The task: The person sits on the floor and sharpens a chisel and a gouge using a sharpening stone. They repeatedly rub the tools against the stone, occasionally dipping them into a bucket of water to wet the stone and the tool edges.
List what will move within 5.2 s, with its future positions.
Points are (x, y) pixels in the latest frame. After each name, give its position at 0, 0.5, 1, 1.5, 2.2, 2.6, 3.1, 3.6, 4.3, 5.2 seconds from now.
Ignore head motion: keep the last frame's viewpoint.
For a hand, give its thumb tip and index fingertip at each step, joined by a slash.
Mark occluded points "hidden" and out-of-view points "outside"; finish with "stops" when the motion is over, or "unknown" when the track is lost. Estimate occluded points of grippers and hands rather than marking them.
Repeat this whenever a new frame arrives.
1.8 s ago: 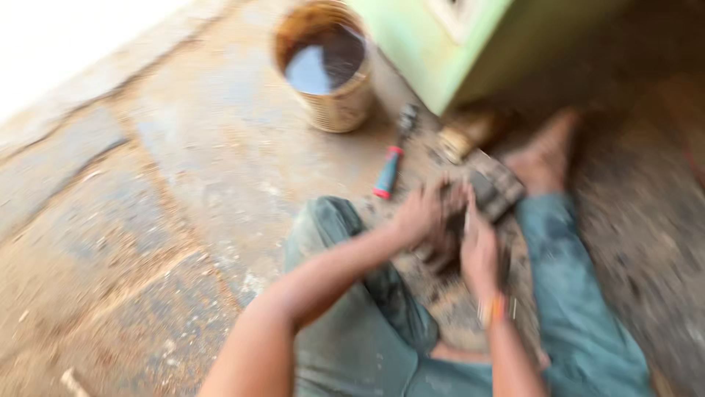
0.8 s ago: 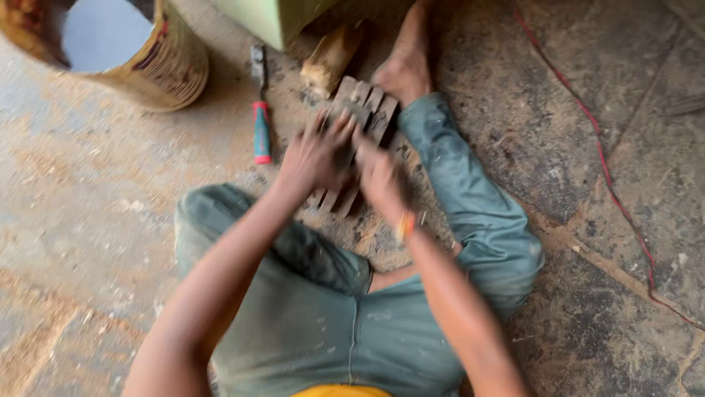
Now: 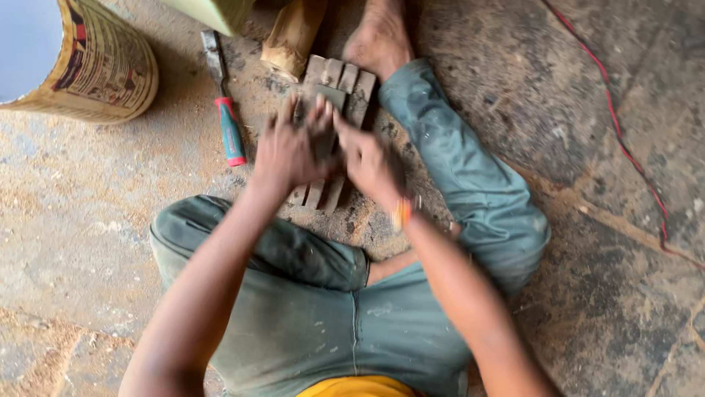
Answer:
left hand: (343, 158)/(329, 103) (337, 168)/(331, 111) (344, 172)/(336, 116) (344, 170)/(338, 114) (336, 143)/(330, 82) (337, 149)/(316, 92) (337, 139)/(322, 84) (344, 137)/(322, 93) (348, 183)/(334, 119) (351, 140)/(335, 82)
right hand: (345, 131)/(333, 109) (349, 144)/(338, 117) (349, 156)/(342, 132) (348, 158)/(341, 128) (343, 119)/(329, 96) (340, 119)/(326, 100) (346, 122)/(334, 100) (354, 124)/(334, 100) (353, 163)/(343, 135) (359, 122)/(346, 97)

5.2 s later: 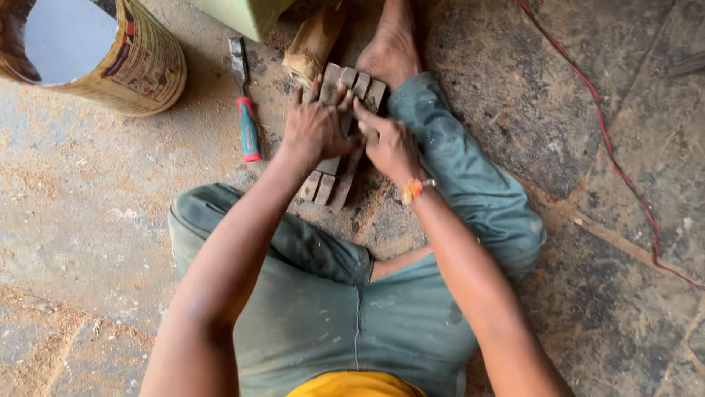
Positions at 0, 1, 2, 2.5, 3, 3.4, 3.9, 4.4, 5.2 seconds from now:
left hand: (361, 146)/(348, 91) (363, 143)/(354, 88) (355, 127)/(349, 77) outside (164, 14)/(158, 1) (313, 135)/(324, 113) (344, 197)/(336, 144) (352, 187)/(343, 134) (355, 155)/(353, 97)
right hand: (369, 129)/(358, 105) (370, 123)/(362, 98) (365, 119)/(355, 92) (371, 166)/(365, 158) (362, 167)/(359, 162) (364, 163)/(367, 150) (354, 174)/(340, 152) (364, 166)/(351, 141) (365, 142)/(354, 114)

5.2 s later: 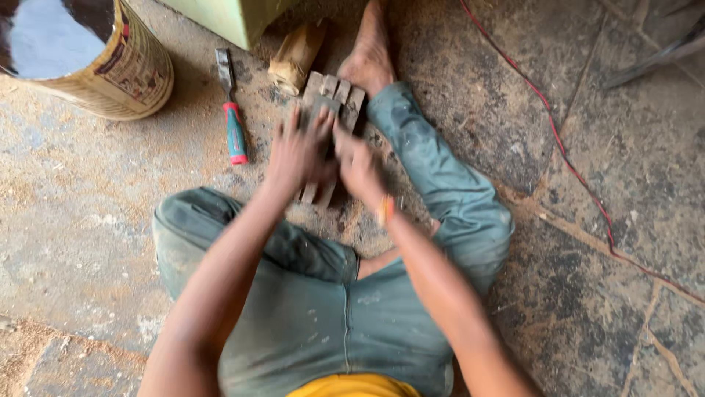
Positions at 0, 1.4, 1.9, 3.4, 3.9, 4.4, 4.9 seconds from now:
chisel with teal and red handle: hidden hidden (362, 202) (366, 208) (409, 185) (398, 187) (388, 186)
grey rectangular sharpening stone: (323, 127) (323, 127) (323, 127) (323, 127) (309, 138) (322, 121) (317, 135)
left hand: (336, 161)/(333, 106) (328, 137)/(328, 105) (337, 167)/(328, 141) (317, 133)/(323, 146) (337, 109)/(295, 59) (314, 144)/(286, 113) (318, 174)/(286, 148)
right hand: (345, 148)/(334, 122) (349, 146)/(338, 124) (366, 181)/(353, 194) (368, 241)/(376, 226) (392, 221)/(396, 229) (386, 222)/(388, 226) (380, 223)/(385, 227)

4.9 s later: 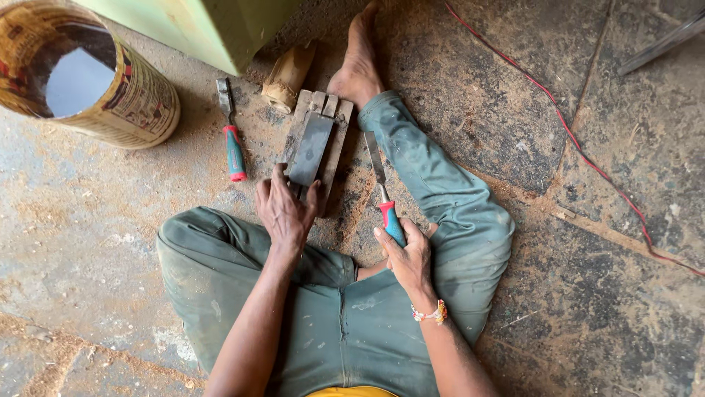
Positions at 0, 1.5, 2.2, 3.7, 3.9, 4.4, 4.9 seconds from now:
chisel with teal and red handle: (383, 193) (375, 158) (352, 218) (343, 224) (363, 160) stops
left hand: (315, 186)/(281, 163) (402, 144)/(375, 154) (378, 193)/(358, 207) (370, 203)/(345, 213) (391, 150)/(371, 162) (394, 147)/(376, 160) (391, 148)/(372, 156)
right hand: (377, 230)/(384, 234) (378, 177)/(386, 167) (359, 233)/(365, 222) (351, 234)/(358, 229) (368, 178)/(379, 168) (376, 178)/(384, 169) (367, 179)/(375, 170)

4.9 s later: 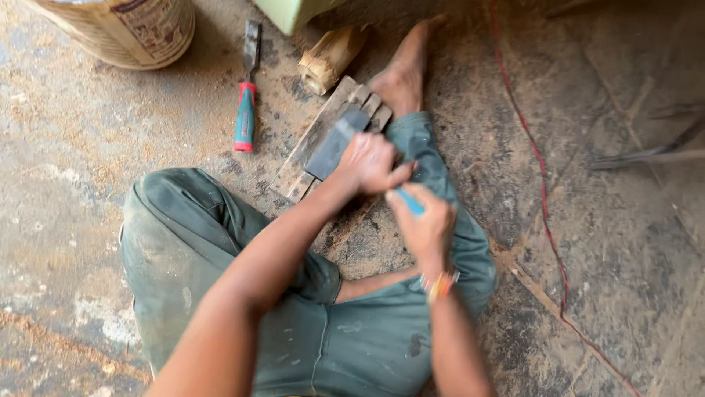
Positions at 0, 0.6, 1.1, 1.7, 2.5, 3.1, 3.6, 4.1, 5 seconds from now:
chisel with teal and red handle: (383, 172) (395, 160) (403, 169) (390, 189) (388, 182) (399, 162) (397, 173) (395, 169) (373, 188)
left hand: (410, 167)/(384, 165) (423, 155)/(393, 156) (430, 167)/(396, 168) (416, 184)/(385, 180) (411, 178)/(383, 181) (426, 159)/(399, 159) (422, 171)/(388, 170) (422, 161)/(394, 162) (398, 181)/(371, 179)
right hand: (390, 195)/(399, 188) (400, 186)/(411, 180) (407, 191)/(418, 186) (392, 213)/(400, 205) (392, 205)/(403, 202) (401, 182)/(412, 175) (400, 195)/(409, 190) (397, 188)/(409, 183) (381, 211)/(390, 210)

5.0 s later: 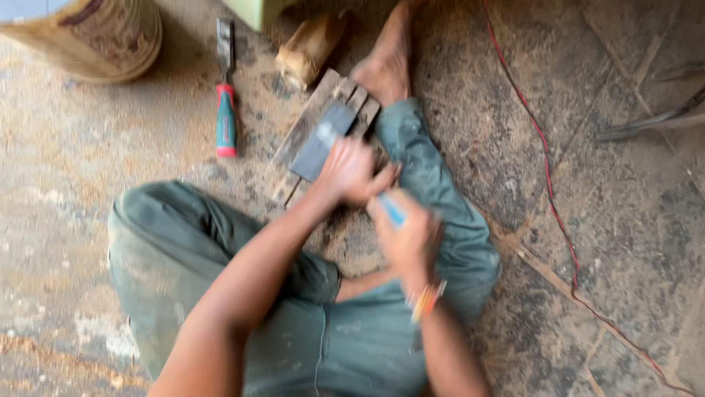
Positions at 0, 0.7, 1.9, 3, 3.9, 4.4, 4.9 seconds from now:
chisel with teal and red handle: (367, 182) (387, 177) (355, 213) (375, 192) (344, 207) (357, 203) (369, 194)
left hand: (392, 173)/(365, 172) (411, 167)/(378, 171) (376, 202)/(356, 206) (358, 167)/(339, 146) (296, 138)/(282, 124) outside outside
right hand: (375, 207)/(385, 203) (388, 200)/(398, 193) (364, 234)/(375, 227) (382, 225)/(394, 213) (359, 241)/(376, 228) (367, 237)/(384, 226) (379, 227)/(389, 213)

